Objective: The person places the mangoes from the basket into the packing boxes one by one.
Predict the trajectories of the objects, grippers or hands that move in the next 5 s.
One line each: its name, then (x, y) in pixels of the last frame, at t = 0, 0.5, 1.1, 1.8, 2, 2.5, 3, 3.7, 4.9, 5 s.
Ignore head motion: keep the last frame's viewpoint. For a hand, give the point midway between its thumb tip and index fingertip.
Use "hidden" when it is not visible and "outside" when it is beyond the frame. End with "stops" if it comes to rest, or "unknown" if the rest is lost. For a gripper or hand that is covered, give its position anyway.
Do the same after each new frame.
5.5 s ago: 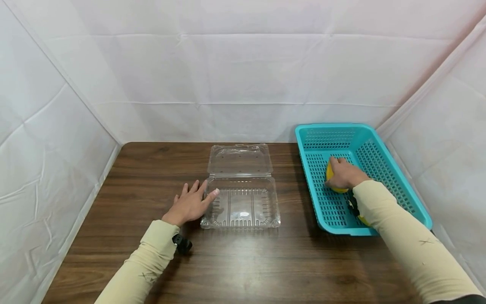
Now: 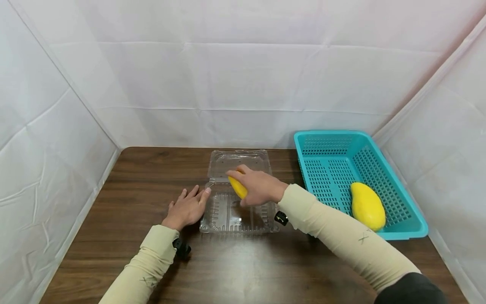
small yellow mango: (241, 187) (230, 195) (225, 208) (222, 212) stops
right hand: (235, 187) (226, 192) (218, 203) (213, 207) (213, 206) (215, 205) (216, 205) (219, 203) unknown

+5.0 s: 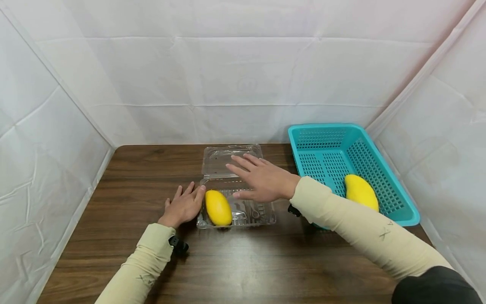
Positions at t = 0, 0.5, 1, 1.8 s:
right hand: (233, 179) (244, 171) unknown

